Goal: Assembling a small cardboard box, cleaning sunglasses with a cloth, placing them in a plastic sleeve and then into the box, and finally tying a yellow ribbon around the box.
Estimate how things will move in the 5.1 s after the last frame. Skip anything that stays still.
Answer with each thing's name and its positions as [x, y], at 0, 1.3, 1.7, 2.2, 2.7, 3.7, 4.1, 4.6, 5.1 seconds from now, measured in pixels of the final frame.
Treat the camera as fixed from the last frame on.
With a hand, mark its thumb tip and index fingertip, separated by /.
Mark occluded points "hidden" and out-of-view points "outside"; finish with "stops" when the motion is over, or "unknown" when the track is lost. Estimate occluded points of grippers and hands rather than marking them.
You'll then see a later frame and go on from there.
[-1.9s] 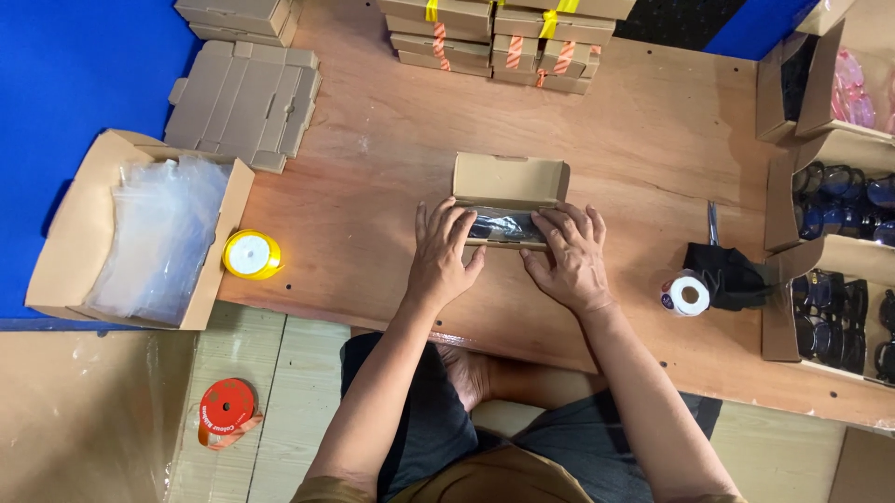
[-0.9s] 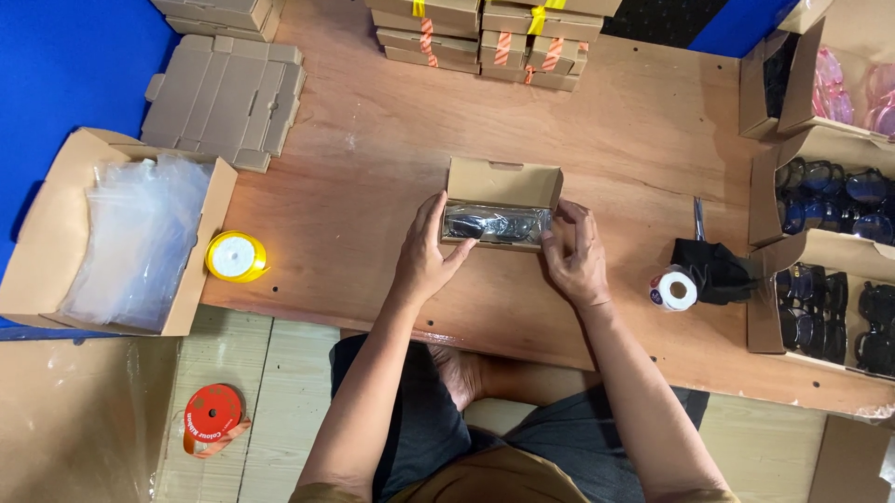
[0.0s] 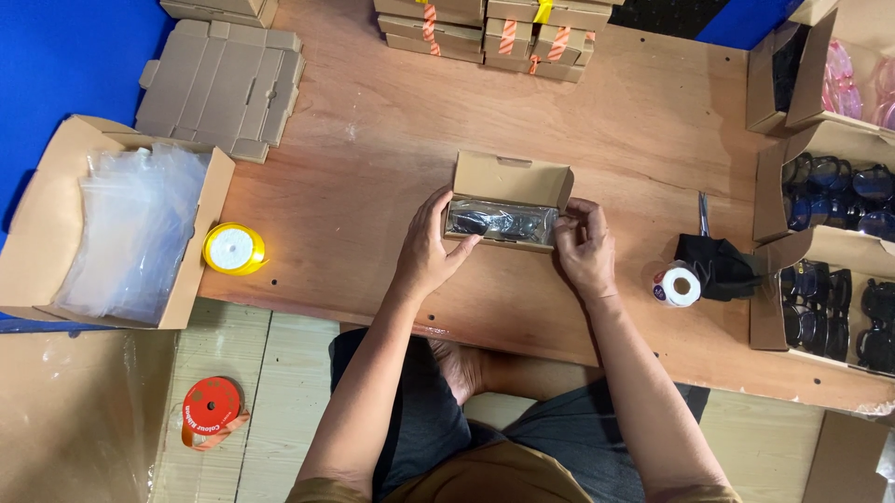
left hand: [479, 239]/[452, 193] [479, 240]/[452, 204] [478, 240]/[450, 207] [480, 238]/[451, 205] [479, 239]/[466, 198] [484, 238]/[466, 204] [481, 233]/[463, 208] [486, 236]/[450, 192] [475, 235]/[461, 198]
right hand: [561, 223]/[565, 206] [565, 216]/[572, 199] [562, 227]/[571, 198] [569, 226]/[559, 210] [555, 228]/[552, 216] [544, 233]/[537, 218] [528, 244]/[500, 241] [518, 250]/[515, 231] [542, 245]/[575, 216]

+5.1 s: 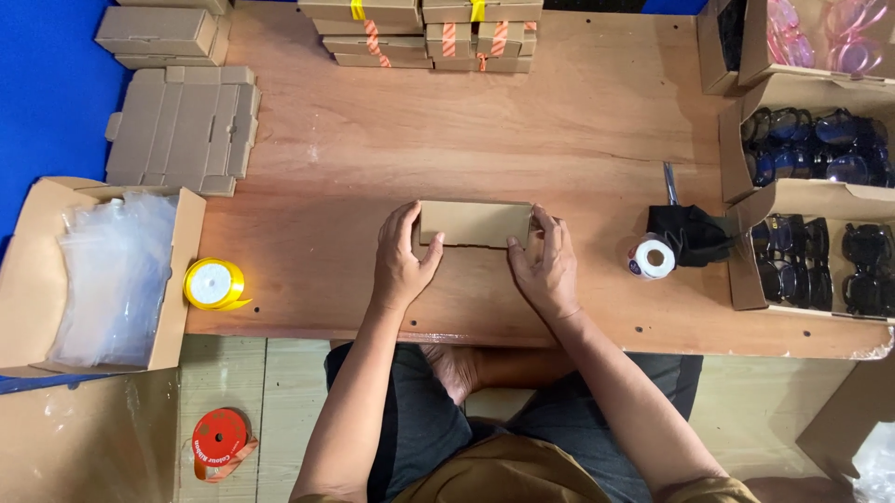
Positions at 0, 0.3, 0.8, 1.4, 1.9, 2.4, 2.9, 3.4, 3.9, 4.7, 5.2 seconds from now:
yellow ribbon roll: [214, 284] [214, 284] [214, 284] [214, 284] [214, 284] [244, 288] [413, 262] [451, 250] [464, 266] [418, 271] [387, 279]
left hand: [441, 237]/[421, 203] [439, 236]/[422, 205] [434, 235]/[420, 208] [396, 244]/[368, 221] [258, 290]/[185, 318] [267, 286]/[201, 298] [407, 274]/[392, 248] [462, 264]/[434, 253] [458, 283]/[455, 251] [422, 284]/[413, 248] [391, 294]/[394, 263]
right hand: [509, 238]/[536, 205] [503, 244]/[532, 205] [495, 244]/[519, 211] [509, 252]/[532, 215] [512, 254]/[537, 221] [511, 254]/[538, 220] [409, 320]/[422, 253] [457, 283]/[461, 247] [487, 288]/[480, 251] [562, 274]/[560, 257] [642, 301]/[644, 291]

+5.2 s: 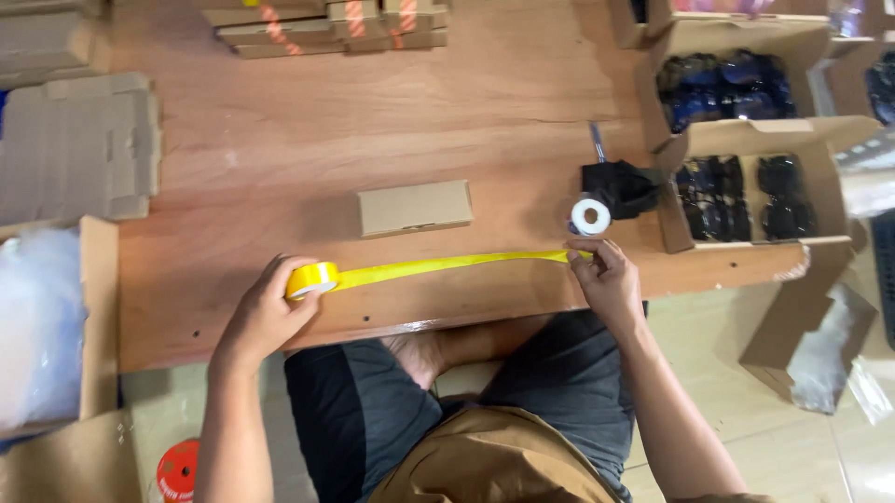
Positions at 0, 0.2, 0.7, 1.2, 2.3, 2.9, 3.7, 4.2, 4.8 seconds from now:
yellow ribbon roll: [312, 279] [306, 281] [285, 286] [281, 286] [165, 296] [156, 308] [159, 304] [146, 302] [132, 307]
length of yellow ribbon: [459, 261] [474, 263] [481, 260] [481, 260] [471, 265] [420, 273] [458, 248] stops
metal scissors: [598, 147] [598, 147] [598, 147] [598, 147] [598, 147] [598, 147] [598, 147] [542, 161] [467, 180]
left hand: [318, 295]/[316, 262] [307, 296]/[304, 266] [284, 304]/[275, 273] [280, 305]/[270, 273] [175, 312]/[150, 284] [161, 323]/[135, 297] [168, 313]/[137, 294] [157, 311]/[128, 292] [139, 318]/[113, 297]
right hand: [571, 259]/[571, 249] [616, 253]/[619, 241] [661, 243]/[681, 217] [603, 259]/[625, 236] [617, 262]/[631, 246] [619, 242]/[638, 230] [597, 125]/[590, 138] unknown

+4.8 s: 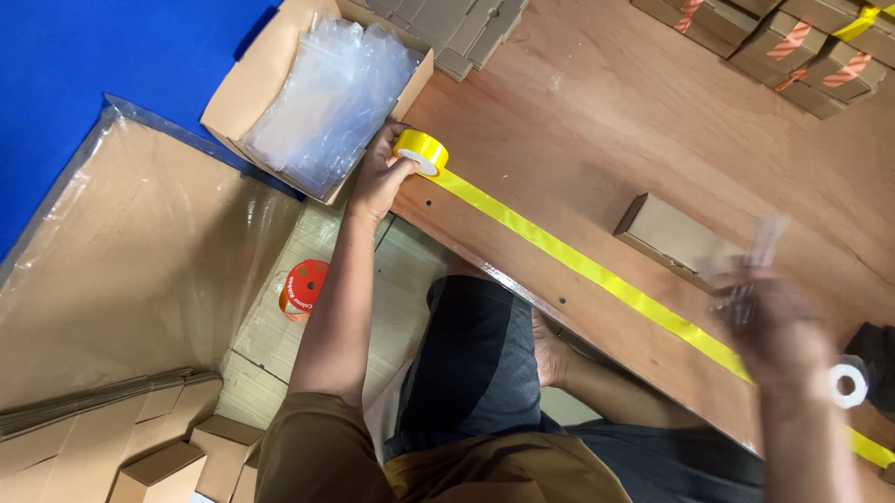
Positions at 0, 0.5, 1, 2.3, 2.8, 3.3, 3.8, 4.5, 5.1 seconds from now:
metal scissors: [752, 272] [468, 262] [427, 230] [426, 199] [428, 199] [430, 199] stops
right hand: [753, 282]/[749, 273] [498, 274]/[466, 262] [431, 251]/[416, 244] [421, 204]/[417, 207] [418, 210]/[418, 209] [422, 214]/[423, 212] [426, 202]/[424, 206] [427, 198]/[427, 204] [427, 202]/[432, 202]

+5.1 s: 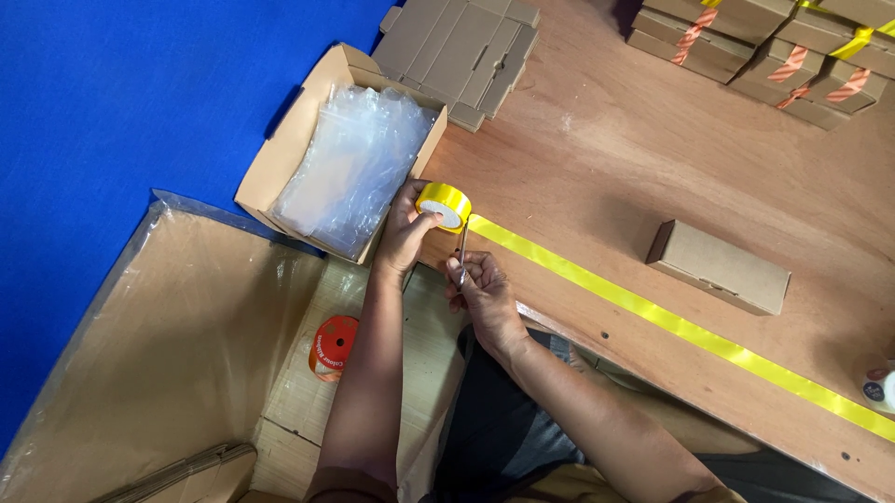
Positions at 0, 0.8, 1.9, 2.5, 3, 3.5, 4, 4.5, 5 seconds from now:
small brown cardboard box: [719, 267] [719, 267] [719, 267] [719, 267] [719, 267] [719, 267] [691, 266] [680, 261] [654, 278]
yellow ribbon roll: [443, 207] [431, 203] [446, 182] [434, 183] stops
length of yellow ribbon: [688, 331] [688, 331] [688, 331] [688, 331] [692, 352] [711, 323] [711, 316] [687, 305] [720, 316]
metal scissors: [463, 254] [630, 258] outside outside stops
left hand: [442, 216]/[438, 192] [438, 213]/[428, 186] [451, 204]/[461, 178] [466, 216]/[451, 201] [467, 219]/[454, 221] [499, 216]/[493, 218] [525, 220]/[520, 221] stops
right hand: [452, 259]/[455, 257] [620, 289]/[629, 261] outside [753, 330]/[837, 267] [725, 363]/[759, 351] [773, 351]/[790, 353] [706, 310]/[749, 248] [698, 305]/[732, 250] [736, 308]/[748, 276]

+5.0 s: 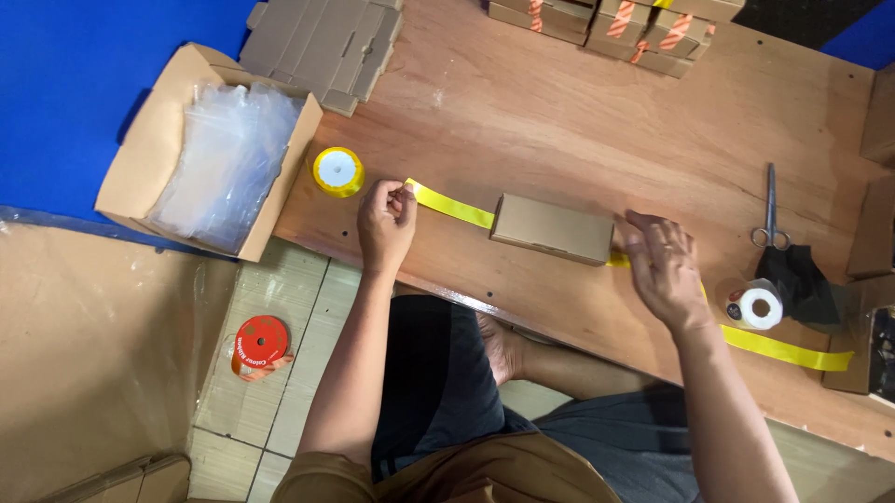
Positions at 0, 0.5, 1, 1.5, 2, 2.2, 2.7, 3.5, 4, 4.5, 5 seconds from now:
length of yellow ribbon: [618, 260] [624, 262] [624, 254] [598, 251] [592, 246] [590, 243] [612, 258] [611, 257] [613, 254] [616, 246] [595, 242]
left hand: [412, 191]/[407, 193] [415, 186]/[413, 185] [502, 191]/[497, 188] [572, 240]/[570, 236] [565, 229]/[570, 222] [543, 225]/[549, 211] [544, 231]/[543, 227] [549, 233]/[548, 230] [554, 237]/[554, 232] [560, 235]/[558, 234] [563, 238]/[561, 233]
right hand: [617, 248]/[626, 217] [635, 274]/[644, 253] [628, 245]/[633, 237] [582, 256]/[591, 221] [580, 240]/[580, 234] [584, 239]/[583, 231] [596, 278]/[625, 214] [597, 279]/[614, 224] [594, 279]/[615, 227] [625, 248]/[615, 222] [591, 248]/[595, 245]

